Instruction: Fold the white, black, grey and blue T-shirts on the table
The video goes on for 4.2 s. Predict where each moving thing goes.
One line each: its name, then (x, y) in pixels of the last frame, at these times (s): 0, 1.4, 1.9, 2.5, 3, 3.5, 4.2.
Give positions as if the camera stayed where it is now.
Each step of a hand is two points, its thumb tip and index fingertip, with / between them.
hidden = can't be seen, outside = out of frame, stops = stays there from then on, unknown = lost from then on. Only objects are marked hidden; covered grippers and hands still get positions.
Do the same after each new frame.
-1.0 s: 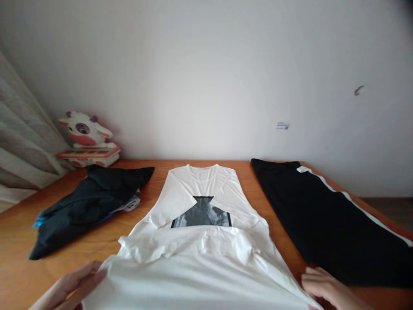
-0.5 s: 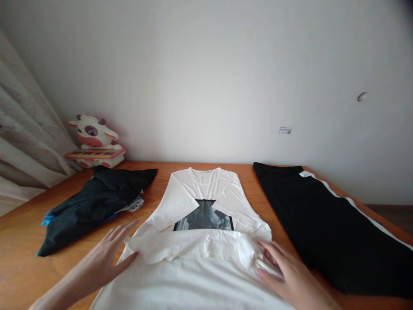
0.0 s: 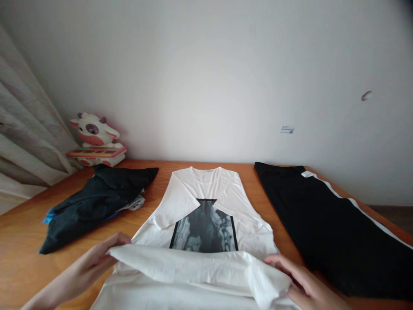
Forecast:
white T-shirt: (203, 245) (209, 234) (206, 237) (203, 240) (201, 237) (203, 232) (205, 220)
right hand: (281, 284)/(268, 263) (292, 265)/(285, 255) unknown

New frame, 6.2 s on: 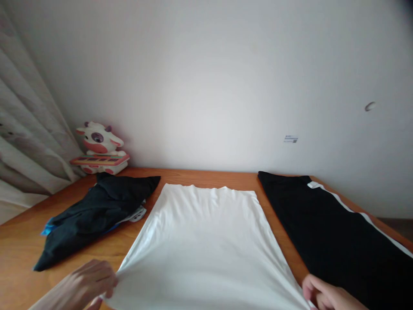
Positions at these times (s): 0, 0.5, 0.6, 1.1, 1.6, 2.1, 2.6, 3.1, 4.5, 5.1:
white T-shirt: (209, 234) (211, 244) stops

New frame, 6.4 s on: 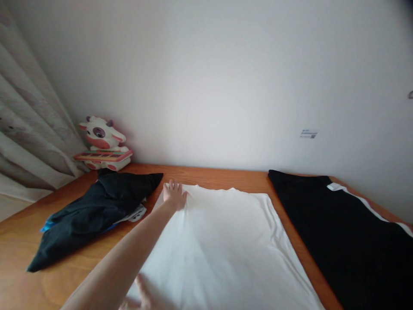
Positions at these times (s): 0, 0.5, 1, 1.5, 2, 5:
left hand: (187, 192)/(184, 183) (216, 203)/(209, 191) (215, 203)/(209, 191) (215, 202)/(210, 190) outside (229, 214)/(230, 213)

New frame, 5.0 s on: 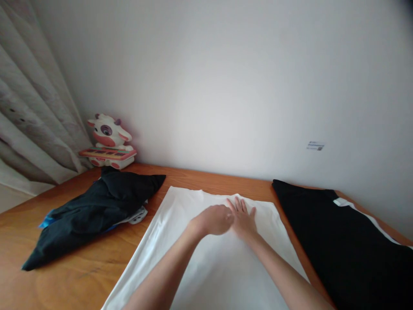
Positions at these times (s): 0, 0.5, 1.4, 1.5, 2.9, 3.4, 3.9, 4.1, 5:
left hand: (233, 224)/(233, 222) (208, 204)/(203, 193) (191, 193)/(191, 189) (195, 194)/(196, 192) (197, 308)/(211, 276) unknown
right hand: (223, 212)/(228, 200) (225, 210)/(231, 199) (247, 206)/(253, 197) (248, 206)/(251, 198) (250, 302)/(242, 274) outside/(260, 296) outside/(272, 303) (280, 292)/(274, 289) (260, 220)/(260, 211)

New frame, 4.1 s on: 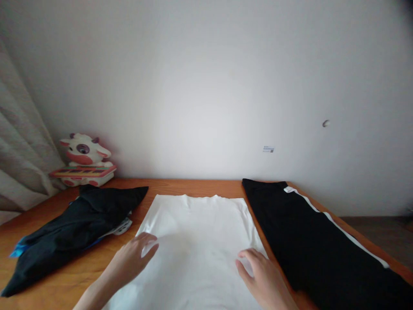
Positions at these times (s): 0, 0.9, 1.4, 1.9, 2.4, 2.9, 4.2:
left hand: (156, 243)/(157, 244) (169, 206)/(167, 204) (169, 204)/(168, 207) (173, 206)/(170, 206) stops
right hand: (240, 259)/(238, 259) (231, 213)/(231, 206) (230, 212)/(230, 210) (227, 215)/(227, 212) stops

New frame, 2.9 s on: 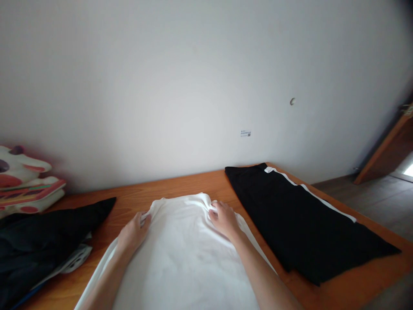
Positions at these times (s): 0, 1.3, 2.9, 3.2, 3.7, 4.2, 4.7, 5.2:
white T-shirt: (184, 255) (183, 256) (322, 198) (205, 217) stops
black T-shirt: (42, 244) (42, 244) (42, 244) (42, 244) (42, 244) (42, 244) (42, 244) (12, 280)
left hand: (148, 216)/(146, 216) (149, 217)/(147, 216) (271, 171)/(278, 164) (228, 274)/(235, 274) (151, 241)/(155, 233) (100, 230)/(111, 226) (43, 264)/(52, 248) (51, 238)/(57, 263)
right hand: (212, 211)/(212, 208) (212, 211)/(211, 208) (350, 207)/(365, 206) (315, 227)/(314, 226) (199, 216)/(197, 219) (198, 224)/(200, 222) (196, 229)/(199, 228) (196, 229)/(198, 229)

